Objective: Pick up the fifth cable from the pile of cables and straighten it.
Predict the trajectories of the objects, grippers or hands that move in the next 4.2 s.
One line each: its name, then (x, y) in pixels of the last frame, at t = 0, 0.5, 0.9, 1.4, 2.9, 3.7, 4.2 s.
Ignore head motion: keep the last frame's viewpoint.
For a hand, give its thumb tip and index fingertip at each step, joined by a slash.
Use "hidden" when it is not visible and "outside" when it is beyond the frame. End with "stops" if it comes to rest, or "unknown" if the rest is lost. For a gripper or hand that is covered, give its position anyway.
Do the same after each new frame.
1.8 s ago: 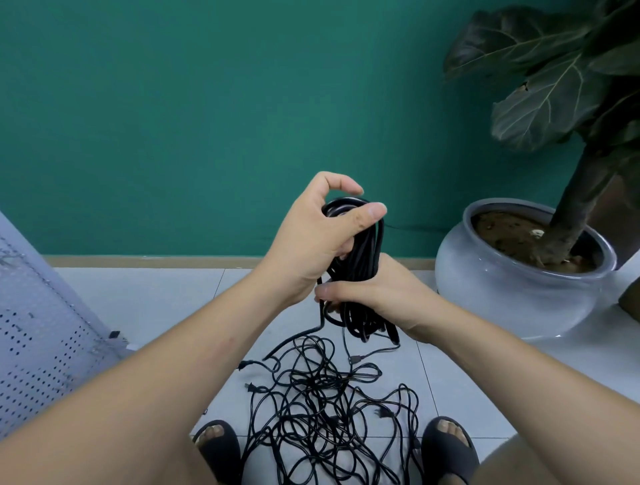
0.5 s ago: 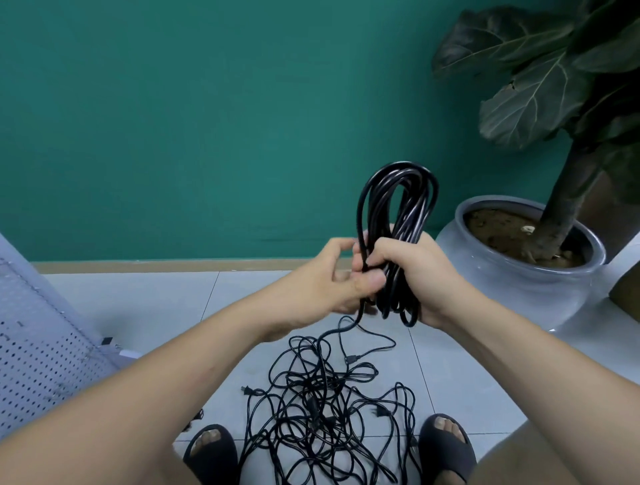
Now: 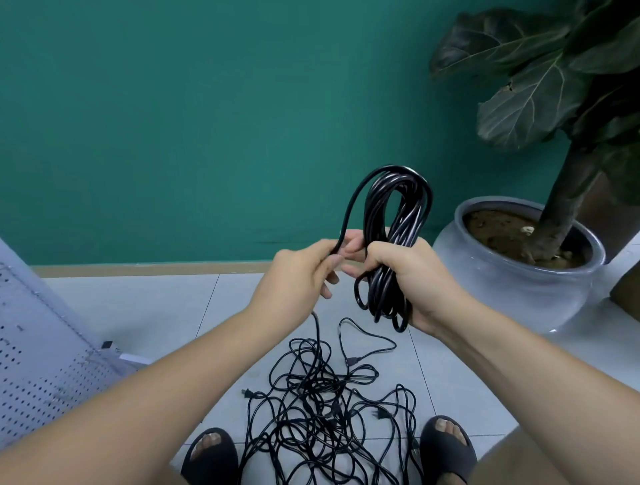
black power cable: (394, 238) (403, 236) (399, 231) (408, 225) (401, 256) (337, 335) (380, 271)
left hand: (334, 254)/(346, 249) (343, 280)/(348, 229) (376, 307)/(387, 320) (407, 322)/(396, 337) (371, 298)/(371, 312) (359, 296)/(343, 291) (350, 278)/(338, 292)
right hand: (366, 267)/(353, 256) (381, 260)/(353, 255) (370, 242)/(368, 233) (372, 219)/(390, 228) (389, 277)/(407, 272) (353, 353)/(363, 344) (379, 297)/(391, 280)

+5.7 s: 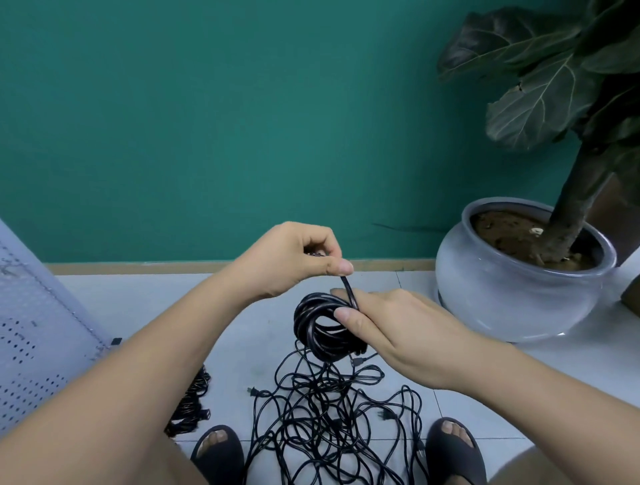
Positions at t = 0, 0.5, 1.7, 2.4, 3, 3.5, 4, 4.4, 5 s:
black power cable: (332, 328) (365, 291) (383, 319) (376, 297) (374, 296) (379, 292) (373, 290) (377, 297) (382, 296)
left hand: (351, 268)/(333, 268) (361, 290)/(355, 274) (364, 277)/(369, 277) (356, 253)/(361, 249) (354, 241)/(357, 246) (357, 240)/(359, 248) (354, 233)/(359, 239) (363, 241)/(359, 246) (356, 231)/(358, 251)
right hand: (344, 308)/(352, 320) (376, 271)/(364, 277) (397, 283)/(413, 295) (384, 260)/(372, 264) (391, 280)/(365, 265) (393, 280)/(365, 264) (384, 252)/(365, 250) (362, 267)/(355, 254) (369, 270)/(353, 268)

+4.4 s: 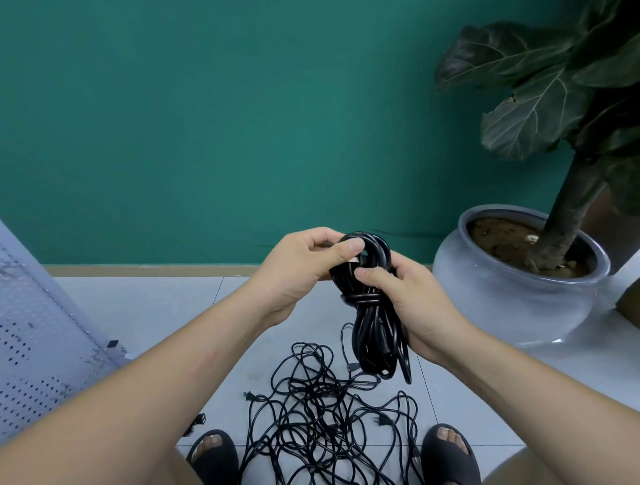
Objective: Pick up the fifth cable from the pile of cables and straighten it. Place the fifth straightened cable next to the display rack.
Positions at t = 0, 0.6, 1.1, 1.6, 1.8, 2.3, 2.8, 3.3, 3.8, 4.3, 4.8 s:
black power cable: (372, 302) (377, 300) (388, 289) (386, 291) (376, 293) (385, 289) (387, 288) (376, 293) (353, 295) (276, 288) (131, 349)
left hand: (358, 246)/(355, 251) (351, 236)/(353, 256) (350, 247)/(352, 248) (359, 262)/(353, 247) (365, 263)/(346, 249) (349, 248)/(358, 238) (369, 262)/(364, 254) (356, 272)/(345, 276) (331, 277)/(310, 288) (238, 263)/(226, 266) (129, 319)/(136, 316)
right hand: (357, 272)/(351, 259) (364, 275)/(349, 273) (381, 266)/(365, 252) (377, 273)/(367, 262) (369, 277)/(358, 267) (379, 270)/(363, 260) (374, 239)/(377, 241) (355, 242)/(365, 246) (335, 247)/(337, 253) (266, 248)/(275, 251) (132, 337)/(144, 316)

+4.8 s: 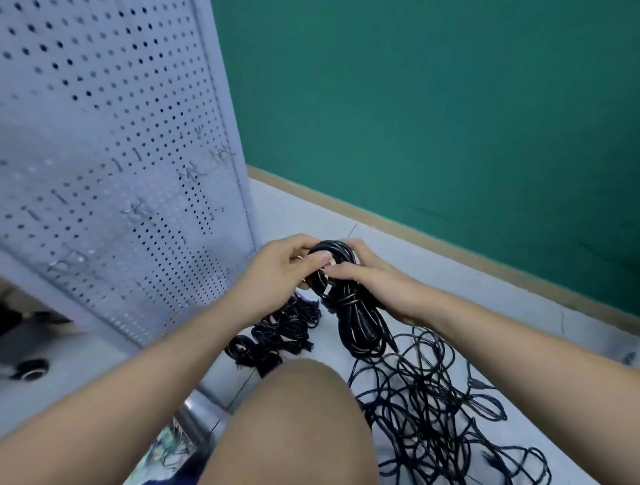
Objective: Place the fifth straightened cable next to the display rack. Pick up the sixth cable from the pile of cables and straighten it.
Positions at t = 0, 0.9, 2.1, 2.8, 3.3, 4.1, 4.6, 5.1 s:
black power cable: (347, 298) (229, 362) (290, 355) (290, 355) (290, 355) (290, 355) hidden hidden
black power cable: (435, 390) (435, 390) (429, 398) (444, 397) (448, 394) (456, 373) (532, 379) outside
left hand: (326, 252)/(331, 251) (205, 364)/(202, 362) (395, 418)/(402, 401) (394, 413)/(394, 411) (396, 415)/(396, 411) (415, 396)/(419, 386) (509, 373)/(513, 337) (599, 381)/(595, 373)
right hand: (324, 273)/(330, 250) (247, 395)/(251, 375) (447, 417)/(443, 411) (506, 477)/(510, 466) (499, 425)/(496, 420) (483, 380)/(481, 369) (550, 335)/(551, 320) outside

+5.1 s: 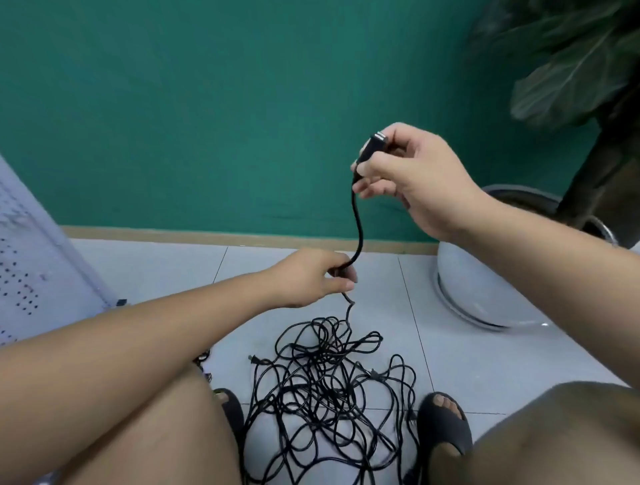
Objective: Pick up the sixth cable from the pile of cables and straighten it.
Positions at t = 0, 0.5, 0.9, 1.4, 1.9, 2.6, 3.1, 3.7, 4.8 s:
black power cable: (355, 255) (355, 193) (386, 177) (394, 201) (472, 172) (459, 188) (392, 243) (377, 242) (352, 243)
left hand: (350, 283)/(350, 280) (355, 194)/(362, 205) (374, 136)/(384, 153) (372, 150)/(390, 169) (407, 292)/(412, 301) (433, 280)/(424, 295) (399, 218)/(362, 207) (368, 201)/(356, 215) (378, 181)/(368, 159)
right hand: (364, 173)/(370, 160) (459, 153)/(472, 157) (412, 188)/(376, 215) (377, 196)/(374, 223) (462, 151)/(448, 177) (438, 179)/(442, 202) (381, 245)/(360, 264) (382, 259)/(373, 280) (329, 254)/(328, 266)

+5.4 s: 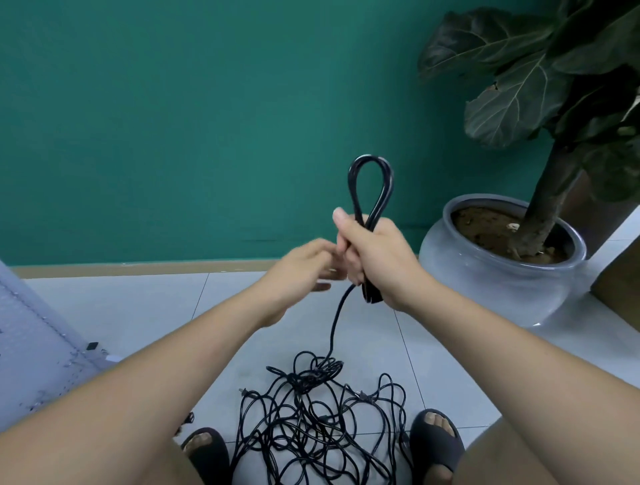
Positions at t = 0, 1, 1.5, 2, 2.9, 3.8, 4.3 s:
black power cable: (369, 225) (395, 211) (350, 272) (326, 275) (305, 280) (362, 222) (392, 212)
left hand: (334, 260)/(345, 267) (376, 301)/(370, 325) (330, 245)/(292, 245) (329, 238)/(288, 237) (322, 209)/(305, 209) (352, 365)/(335, 330) (308, 300)/(313, 309)
right hand: (338, 212)/(345, 251) (372, 193)/(391, 228) (345, 224)/(321, 293) (305, 290)/(338, 308) (277, 292)/(294, 315) (335, 216)/(347, 252) (365, 207)/(383, 243)

